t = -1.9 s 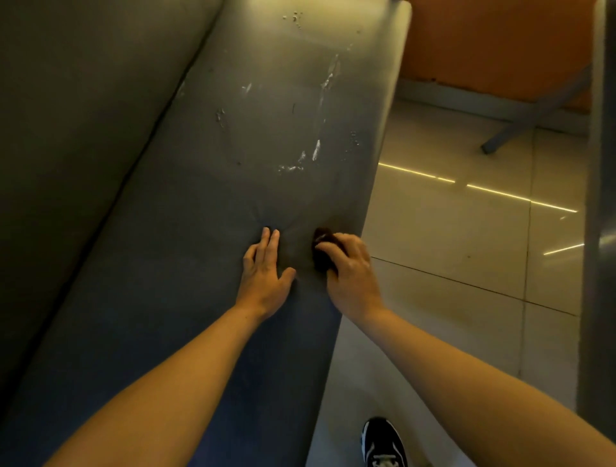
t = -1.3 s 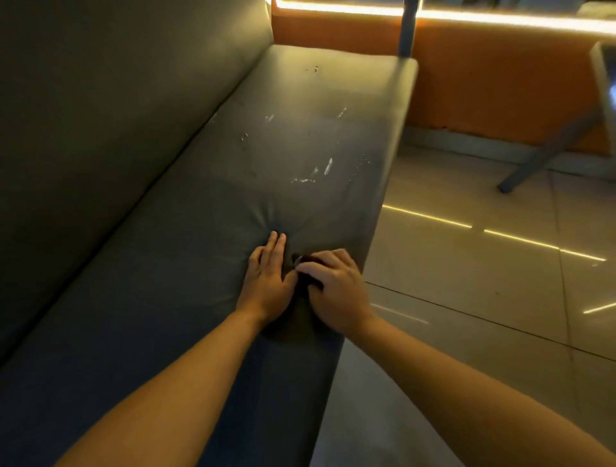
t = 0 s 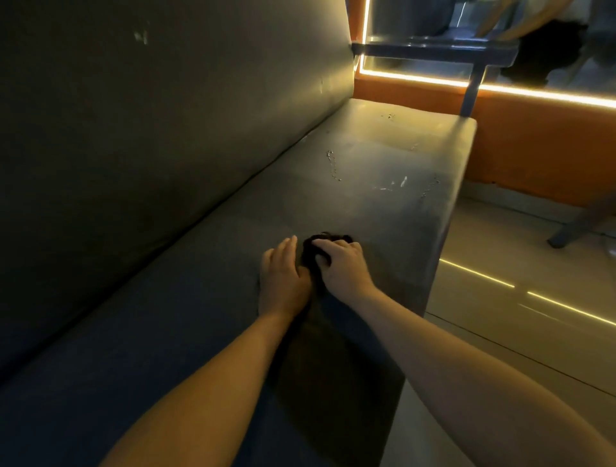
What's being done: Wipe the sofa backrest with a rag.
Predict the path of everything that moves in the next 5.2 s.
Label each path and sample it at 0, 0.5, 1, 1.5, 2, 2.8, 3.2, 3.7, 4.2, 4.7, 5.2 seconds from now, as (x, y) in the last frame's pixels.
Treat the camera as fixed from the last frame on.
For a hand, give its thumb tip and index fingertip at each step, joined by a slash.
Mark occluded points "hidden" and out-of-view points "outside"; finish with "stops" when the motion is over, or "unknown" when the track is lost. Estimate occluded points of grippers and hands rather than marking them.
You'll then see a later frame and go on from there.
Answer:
dark brown rag: (321, 248) (380, 222) (340, 260) (440, 248) (417, 252) (422, 266) (436, 223) (453, 261) (437, 259) (451, 236) (430, 236)
left hand: (298, 263)/(290, 238) (317, 265)/(309, 241) (315, 263)/(309, 241) (401, 276)/(392, 249) (413, 256)/(400, 238) (400, 257)/(404, 235) (398, 252)/(402, 232) (425, 265)/(423, 242) (429, 261)/(424, 244) (430, 263)/(424, 244) (427, 262)/(419, 241)
right hand: (321, 253)/(315, 239) (385, 239)/(376, 223) (348, 278)/(330, 259) (447, 266)/(438, 239) (427, 264)/(415, 243) (440, 267)/(416, 253) (441, 246)/(426, 229) (458, 259)/(459, 244) (444, 249)/(434, 242) (464, 224)/(457, 220) (441, 240)/(433, 236)

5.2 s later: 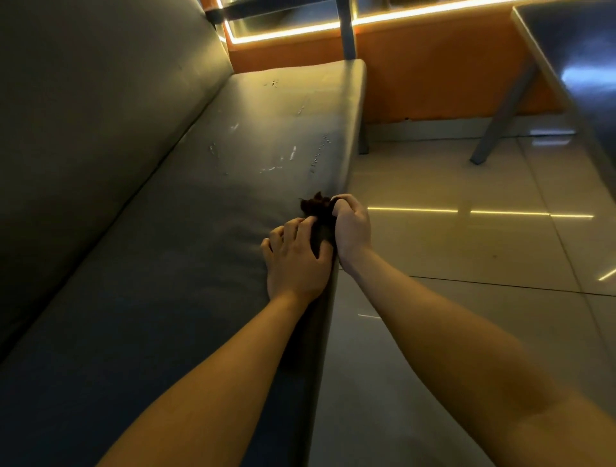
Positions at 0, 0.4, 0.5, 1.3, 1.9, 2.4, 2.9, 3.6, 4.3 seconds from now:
dark brown rag: (321, 209) (332, 231) (346, 202) (348, 270) (316, 269) (310, 308) (307, 249) (311, 173) (310, 174)
left hand: (323, 239)/(313, 218) (319, 239)/(303, 210) (319, 239)/(295, 202) (324, 250)/(306, 221) (297, 245)/(305, 240) (283, 254)/(249, 239) (288, 235)/(295, 227) (302, 162)/(310, 158) (300, 179)/(297, 169)
right hand: (335, 208)/(324, 208) (345, 215)/(336, 211) (354, 189)/(350, 176) (352, 259)/(346, 256) (349, 222)/(330, 232) (311, 268)/(331, 235) (315, 213)/(302, 203) (318, 167)/(309, 162) (313, 177)/(310, 173)

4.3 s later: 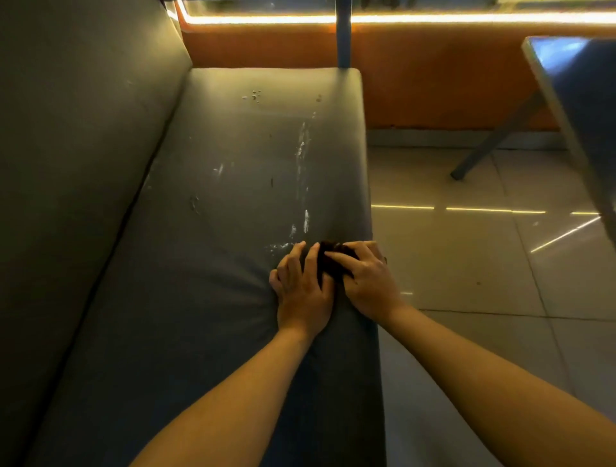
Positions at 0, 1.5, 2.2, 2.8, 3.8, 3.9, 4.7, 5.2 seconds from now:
dark brown rag: (334, 259) (392, 229) (382, 247) (379, 267) (253, 242) (248, 240) (278, 230) (343, 244)
left hand: (326, 271)/(315, 249) (373, 266)/(363, 238) (371, 267)/(360, 240) (368, 265)/(358, 239) (248, 256)/(245, 239) (264, 254)/(254, 237) (273, 255)/(277, 229) (349, 272)/(350, 246)
right hand: (341, 268)/(332, 254) (395, 236)/(393, 216) (390, 249)/(383, 238) (379, 257)/(370, 255) (341, 276)/(347, 248) (345, 275)/(346, 248) (351, 269)/(343, 258) (356, 268)/(348, 263)

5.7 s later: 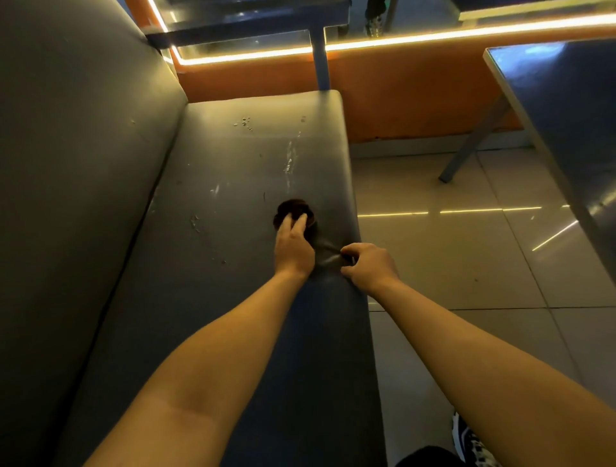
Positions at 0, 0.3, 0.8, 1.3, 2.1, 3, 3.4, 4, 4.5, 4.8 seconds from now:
dark brown rag: (295, 215) (348, 242) (308, 215) (370, 246) (269, 266) (212, 215) (182, 252) (178, 276) (199, 223) (167, 234)
left hand: (297, 239)/(300, 213) (347, 268)/(353, 249) (319, 237)/(315, 213) (361, 260)/(371, 247) (220, 280)/(216, 263) (190, 287)/(160, 268) (190, 287)/(157, 270) (189, 288)/(159, 273) (188, 286)/(155, 271) (175, 285)/(137, 283)
right hand: (342, 267)/(341, 248) (353, 266)/(361, 244) (345, 270)/(357, 240) (366, 270)/(368, 254) (277, 263)/(273, 239) (221, 229)/(211, 203) (198, 261)/(177, 250) (187, 280)/(166, 274) (211, 235)/(197, 213) (177, 242)/(162, 224)

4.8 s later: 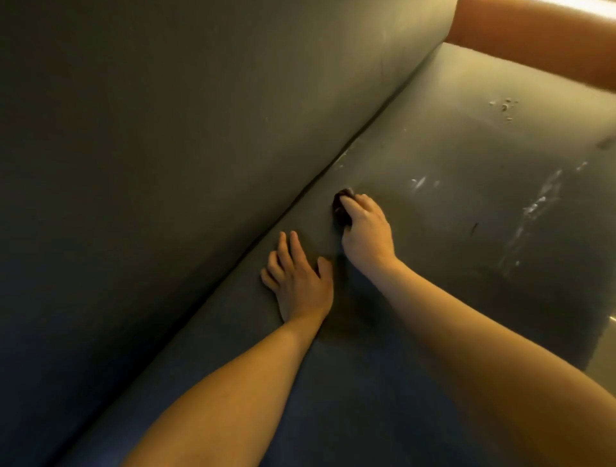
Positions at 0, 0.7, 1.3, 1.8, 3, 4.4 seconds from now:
dark brown rag: (344, 206) (353, 154) (290, 233) (323, 175) (290, 237) (607, 293)
left hand: (320, 260)/(290, 235) (316, 260)/(290, 234) (307, 250)/(282, 231) (300, 270)/(271, 236) (300, 268)/(269, 235) (601, 242)/(553, 229)
right hand: (348, 221)/(344, 192) (358, 160)/(358, 141) (293, 221)/(281, 218) (326, 175)/(324, 161) (299, 236)/(276, 226) outside

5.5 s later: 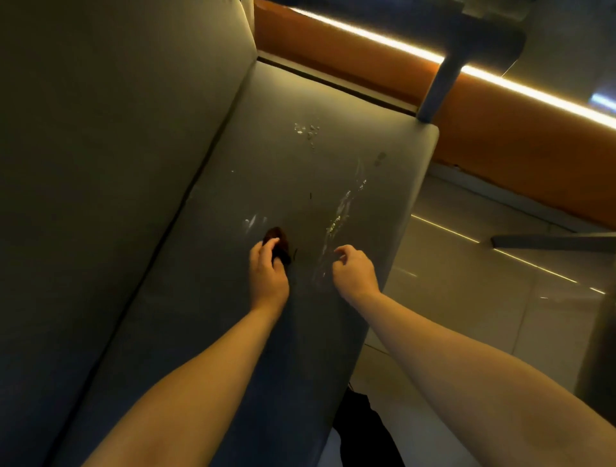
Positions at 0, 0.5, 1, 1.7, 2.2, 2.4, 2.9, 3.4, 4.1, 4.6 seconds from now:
dark brown rag: (277, 246) (322, 268) (298, 256) (297, 266) (297, 247) (308, 278) (302, 268) (305, 237) (304, 233) (387, 250)
left hand: (277, 258)/(274, 241) (323, 292)/(326, 266) (292, 277)/(300, 251) (292, 281)/(299, 261) (289, 268)/(297, 239) (302, 299)/(310, 276) (298, 280)/(295, 252) (302, 271)/(295, 242) (310, 276)/(301, 251) (342, 285)/(341, 248)
right hand: (340, 261)/(336, 252) (339, 270)/(336, 259) (330, 278)/(333, 258) (322, 290)/(331, 260) (322, 288)/(329, 263) (325, 289)/(329, 265) (298, 275)/(299, 252) (309, 260)/(302, 232) (307, 259)/(299, 231) (390, 268)/(393, 243)

